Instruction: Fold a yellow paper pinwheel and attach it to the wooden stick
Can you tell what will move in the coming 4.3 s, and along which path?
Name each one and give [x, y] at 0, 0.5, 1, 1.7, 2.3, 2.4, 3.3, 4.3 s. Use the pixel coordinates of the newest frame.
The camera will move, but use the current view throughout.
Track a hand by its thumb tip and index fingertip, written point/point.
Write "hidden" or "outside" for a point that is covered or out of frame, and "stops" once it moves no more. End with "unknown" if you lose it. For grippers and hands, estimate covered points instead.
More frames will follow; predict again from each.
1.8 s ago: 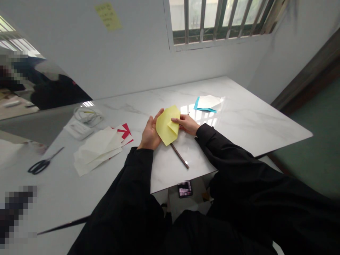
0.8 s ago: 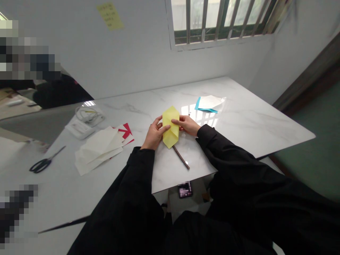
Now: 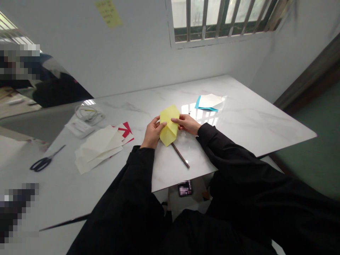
left hand: [168, 123]/[165, 116] [160, 119]/[159, 115] [161, 119]/[160, 117] [168, 121]/[165, 116] [166, 121]/[164, 117] [166, 121]/[164, 118] [152, 116]/[152, 115] [158, 123]/[154, 114]
right hand: [168, 120]/[171, 121] [173, 111]/[172, 115] [172, 117]/[171, 114] [171, 122]/[170, 117] [172, 120]/[172, 118] [172, 121]/[172, 118] [176, 114]/[176, 115] [177, 118]/[180, 118]

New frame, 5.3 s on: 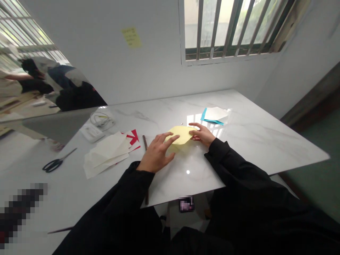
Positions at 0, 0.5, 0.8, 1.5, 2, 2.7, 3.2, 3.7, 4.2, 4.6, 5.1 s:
yellow square paper: [181, 135] [176, 140] stops
left hand: [172, 152]/[178, 138] [174, 150]/[174, 150] [175, 149]/[173, 150] [174, 148]/[176, 147] [174, 148]/[177, 148] [173, 148]/[175, 146] stops
right hand: [188, 133]/[187, 125] [181, 144]/[180, 137] [182, 147]/[184, 148] [182, 145]/[178, 141] [181, 146]/[179, 146] [181, 148]/[179, 147] [181, 148]/[178, 147] [180, 147]/[178, 146] [178, 147]/[178, 145] stops

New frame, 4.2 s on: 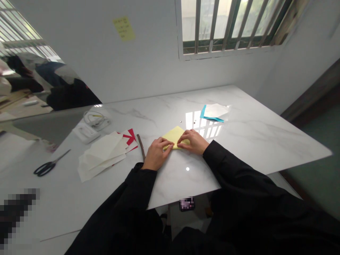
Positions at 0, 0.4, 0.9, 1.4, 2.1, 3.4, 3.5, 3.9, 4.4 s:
yellow square paper: [175, 137] [175, 137] [175, 137] [175, 138] [176, 147] [179, 148] [179, 148] [179, 143] [178, 142]
left hand: [172, 145]/[174, 145] [172, 145]/[174, 145] [172, 146]/[174, 145] [169, 145]/[172, 146] [171, 147]/[175, 144] [171, 146]/[176, 138] [170, 146]/[175, 138] [179, 155]/[179, 143] [178, 150]/[176, 151]
right hand: [177, 145]/[177, 144] [178, 146]/[177, 144] [176, 147]/[178, 144] [183, 148]/[180, 147] [175, 153]/[172, 154] [179, 143]/[175, 144] [179, 143]/[175, 143] [179, 137]/[177, 140] [180, 140]/[178, 138]

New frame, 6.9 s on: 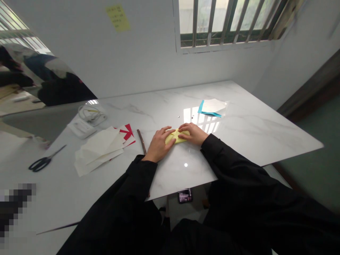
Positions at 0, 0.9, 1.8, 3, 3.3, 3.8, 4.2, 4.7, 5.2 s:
left hand: [174, 139]/[176, 131] [175, 142]/[177, 134] [177, 143]/[173, 146] [176, 140]/[177, 139] [175, 141]/[177, 135] [175, 142]/[178, 139] stops
right hand: [178, 135]/[177, 134] [182, 141]/[176, 131] [183, 142]/[185, 142] [183, 139]/[179, 134] [183, 140]/[178, 134] [183, 140]/[177, 134] [184, 141]/[178, 137] stops

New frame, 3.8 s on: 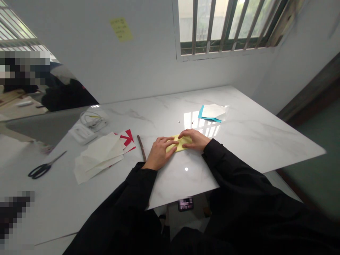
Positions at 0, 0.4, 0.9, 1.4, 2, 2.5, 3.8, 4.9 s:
left hand: [176, 147]/[179, 144] [176, 147]/[178, 142] [175, 147]/[178, 145] [176, 148]/[178, 144] [177, 148]/[177, 144] [177, 149]/[177, 144] [173, 148]/[175, 145] [178, 154]/[178, 151]
right hand: [184, 145]/[178, 140] [185, 146]/[179, 143] [184, 146]/[179, 144] [184, 146]/[179, 143] [179, 148]/[179, 143] [180, 150]/[179, 142] [181, 147]/[176, 145] [178, 141]/[176, 142]

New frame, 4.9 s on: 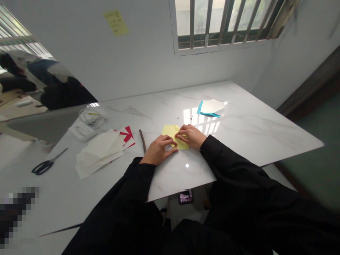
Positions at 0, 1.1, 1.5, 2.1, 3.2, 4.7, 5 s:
left hand: [177, 149]/[177, 147] [173, 146]/[173, 141] [172, 144]/[173, 140] [170, 144]/[170, 145] [171, 143]/[169, 145] [171, 140]/[173, 133] [172, 140]/[175, 133]
right hand: [177, 137]/[175, 138] [183, 142]/[176, 138] [184, 139]/[180, 140] [185, 139]/[183, 141] [185, 138]/[187, 140] [185, 136]/[178, 133] [186, 136]/[177, 132]

